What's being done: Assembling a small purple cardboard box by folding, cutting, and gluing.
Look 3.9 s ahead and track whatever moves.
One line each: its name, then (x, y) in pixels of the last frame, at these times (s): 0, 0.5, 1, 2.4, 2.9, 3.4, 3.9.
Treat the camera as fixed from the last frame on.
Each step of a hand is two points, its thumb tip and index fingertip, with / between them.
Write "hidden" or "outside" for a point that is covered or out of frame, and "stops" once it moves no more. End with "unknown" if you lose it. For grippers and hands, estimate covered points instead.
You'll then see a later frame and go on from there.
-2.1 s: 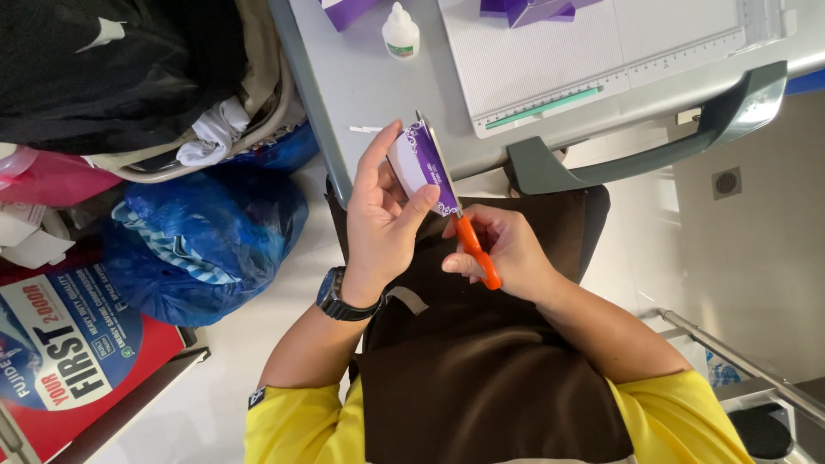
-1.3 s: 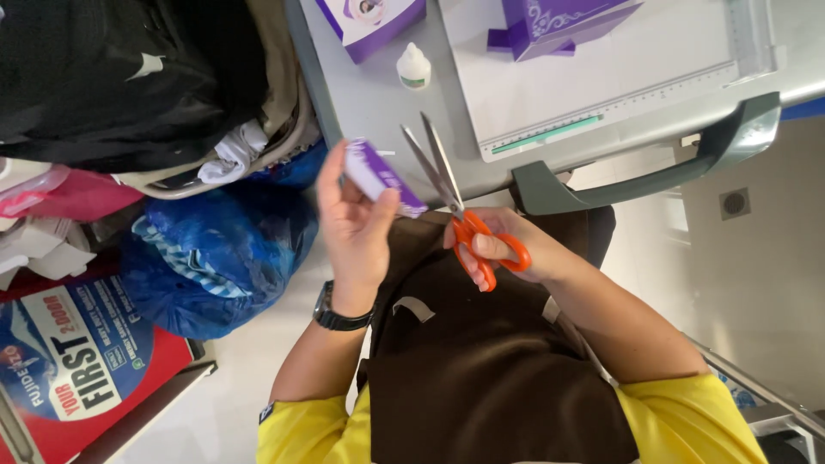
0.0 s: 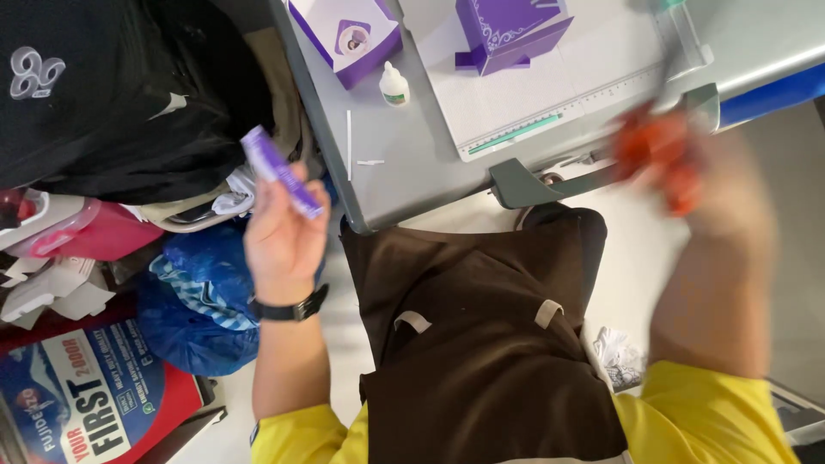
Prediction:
orange-handled scissors: (655, 122) outside outside stops
small purple and white card flap: (280, 171) (366, 212) (298, 216) (398, 242) (484, 237) (534, 243) (491, 224)
left hand: (280, 187)/(271, 152) (370, 225)/(328, 193) (280, 227)/(269, 217) (392, 261)/(379, 261) (465, 253)/(463, 252) (508, 246)/(504, 245) (477, 245)/(448, 192)
right hand: (674, 190)/(636, 166) outside (781, 14)/(680, 59) (434, 238)/(436, 243) (509, 254)/(513, 257) (548, 249)/(541, 245) (511, 238)/(513, 238)

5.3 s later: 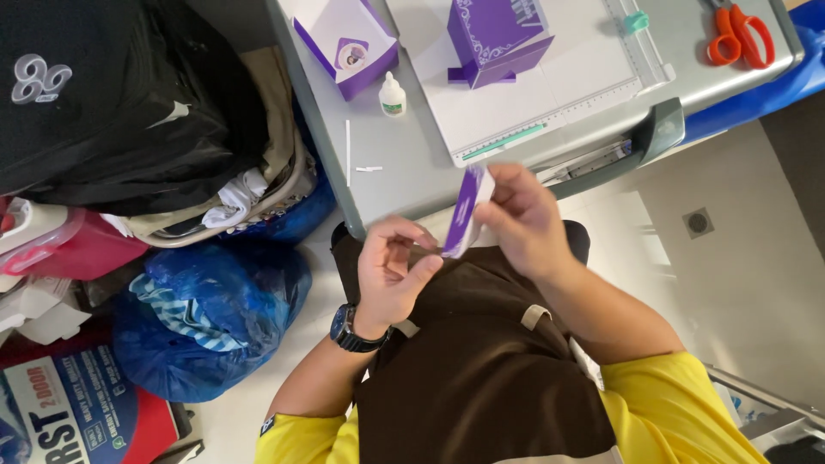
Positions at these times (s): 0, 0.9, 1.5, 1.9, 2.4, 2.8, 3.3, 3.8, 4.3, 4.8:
small purple and white card flap: (467, 210) outside (522, 23) (525, 17) (550, 22) (620, 32) (636, 57) (640, 67) (656, 91) (678, 83)
purple printed cardboard box: (499, 36) (506, 23) (490, 35) (490, 32) (512, 28) (550, 32) (555, 57) (552, 68) (558, 95) (577, 108)
left hand: (442, 259)/(417, 233) (513, 10)/outside (501, 25)/outside (508, 18)/outside (520, 83)/outside (550, 95)/outside (535, 121)/(644, 11) (548, 144)/(643, 27) (568, 164)/(627, 86) (590, 168)/(637, 97)
right hand: (468, 208)/(473, 178) outside (534, 8)/(538, 3) (535, 3)/(546, 5) outside/(572, 1) outside (674, 8)/(687, 4) (679, 17)/(677, 1) (707, 55)/(685, 17) (669, 84)/(697, 4)

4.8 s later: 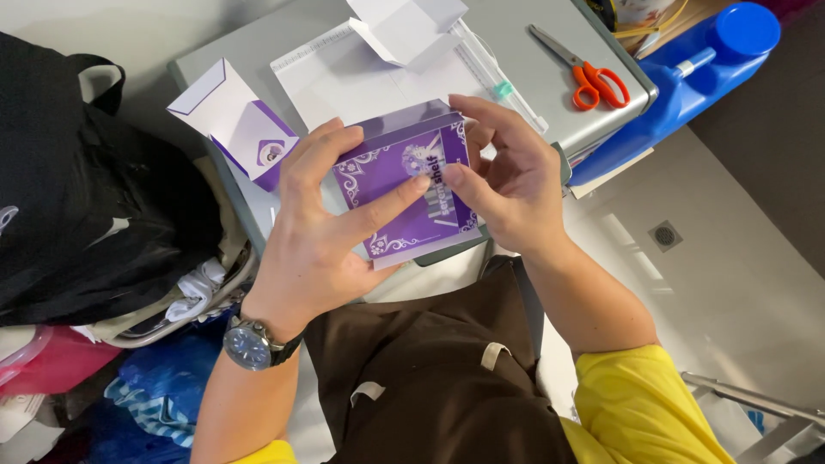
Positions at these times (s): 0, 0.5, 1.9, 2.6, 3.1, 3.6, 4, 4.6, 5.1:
small purple and white card flap: (460, 161) (462, 162) (481, 227) (486, 217) (481, 214) (480, 215) (479, 217) (476, 215) (476, 210)
purple printed cardboard box: (405, 187) (404, 189) (415, 198) (424, 219) (420, 219) stops
left hand: (429, 232)/(417, 180) (427, 234)/(417, 188) (435, 247)/(424, 192) (404, 248)/(425, 233) (414, 254)/(399, 203) (407, 245)/(385, 192) (407, 248)/(380, 194) (429, 269)/(377, 188) (430, 270)/(374, 193)
right hand: (448, 165)/(456, 104) (456, 169)/(461, 98) (473, 180)/(463, 181) (486, 225)/(470, 192) (477, 226)/(465, 191) (479, 230)/(467, 193) (477, 231)/(464, 194) (466, 230)/(459, 196) (481, 217)/(494, 159)

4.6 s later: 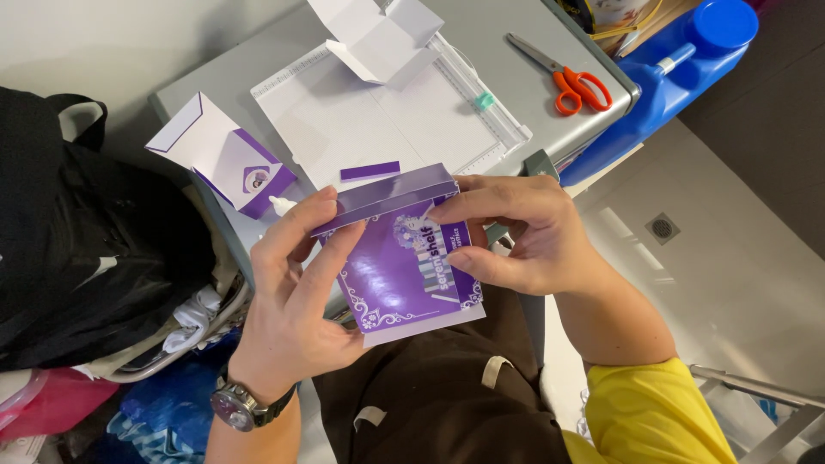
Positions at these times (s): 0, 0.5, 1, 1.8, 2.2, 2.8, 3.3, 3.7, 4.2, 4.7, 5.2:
small purple and white card flap: (459, 242) (458, 237) (425, 226) (409, 154) stops
purple printed cardboard box: (400, 258) (402, 254) (377, 274) (253, 357) (255, 359) (320, 363) (330, 359) (325, 357) (325, 359) (328, 364) (328, 366)
small white glue bottle: (284, 206) (284, 206) (284, 206) (284, 206) (303, 214) (407, 303) (408, 352) (402, 370) (388, 378) (384, 372) (385, 382)
left hand: (416, 298)/(355, 224) (419, 297)/(354, 227) (398, 309)/(335, 259) (294, 379)/(212, 367) (291, 387)/(206, 349) (343, 402)/(311, 362) (353, 403)/(323, 359) (351, 405)/(318, 356) (342, 413)/(319, 358) stops
right hand: (449, 258)/(440, 224) (464, 243)/(473, 185) (423, 227)/(434, 179) (313, 234)/(310, 194) (301, 226)/(293, 195) (422, 316)/(409, 291) (415, 379)/(402, 341) (407, 397)/(393, 356) (391, 411)/(374, 363) (386, 404)/(371, 354) (386, 417)/(372, 364)

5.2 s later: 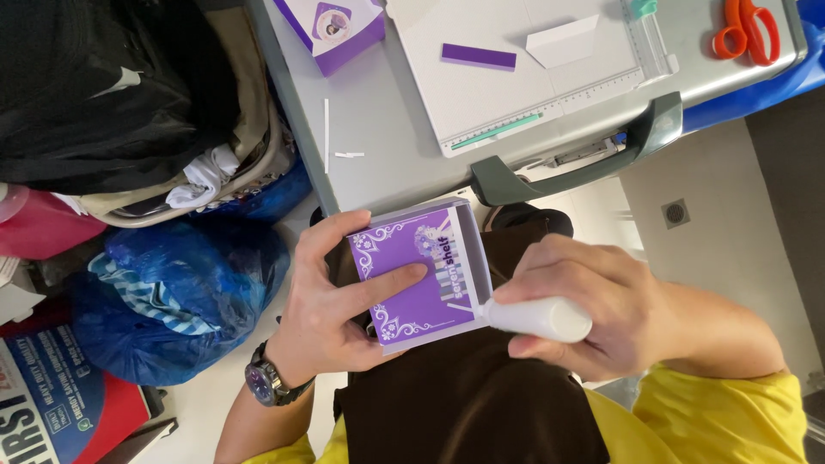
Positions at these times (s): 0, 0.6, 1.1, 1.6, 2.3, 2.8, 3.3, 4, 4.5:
purple printed cardboard box: (419, 275) (416, 274) (420, 276) (422, 280) (424, 284) (427, 287) (428, 288) (427, 287) (341, 267)
small white glue bottle: (538, 317) (534, 317) (535, 303) (535, 284) (530, 256) (531, 236) (529, 230) (585, 207) (574, 81)
left hand: (427, 330)/(416, 271) (426, 331)/(414, 268) (429, 328)/(416, 270) (432, 331)/(419, 274) (434, 335)/(420, 277) (430, 334)/(423, 283) (431, 332)/(424, 282) (428, 332)/(424, 285) (360, 308)/(318, 262)
right hand: (518, 351)/(504, 290) (513, 350)/(501, 292) (511, 336)/(503, 278) (511, 315)/(506, 257) (502, 286)/(509, 229) (501, 264)/(510, 207) (498, 257)/(514, 203) (598, 219)/(574, 196) (569, 85)/(589, 54)

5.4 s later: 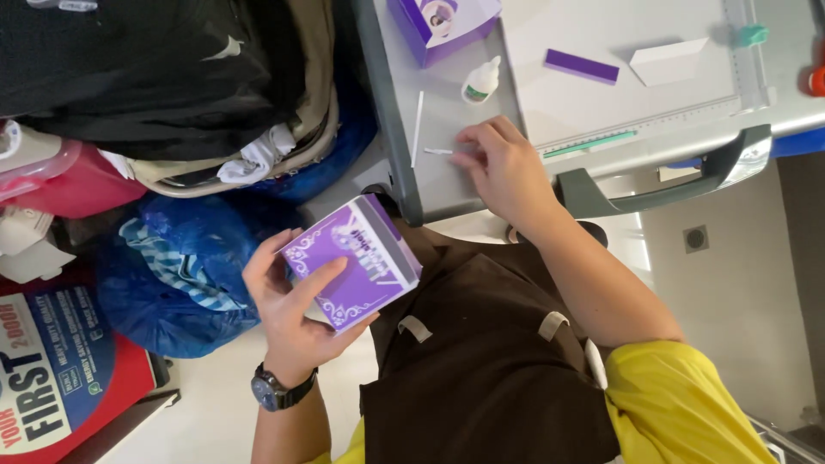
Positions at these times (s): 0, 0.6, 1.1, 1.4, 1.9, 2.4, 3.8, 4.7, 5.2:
purple printed cardboard box: (351, 263) (395, 285) (419, 275) (443, 283) (454, 284) (459, 285) (467, 286) (478, 290) (481, 295)
short white paper scrap: (438, 152) (458, 170) (501, 239) (509, 241) (519, 234) (513, 235) (511, 234) (523, 244) (530, 249)
left hand: (374, 307)/(339, 261) (407, 333)/(388, 279) (429, 327)/(411, 278) (443, 339)/(435, 281) (456, 340)/(446, 280) (460, 340)/(451, 282) (466, 351)/(459, 285) (478, 358)/(459, 276) (486, 349)/(472, 286)
right hand: (458, 156)/(462, 141) (463, 164)/(467, 161) (521, 234)/(520, 225) (528, 239)/(526, 229) (536, 225)/(538, 226) (526, 234)/(551, 211) (525, 229)/(546, 223) (524, 324)/(569, 303) (490, 325)/(550, 302)

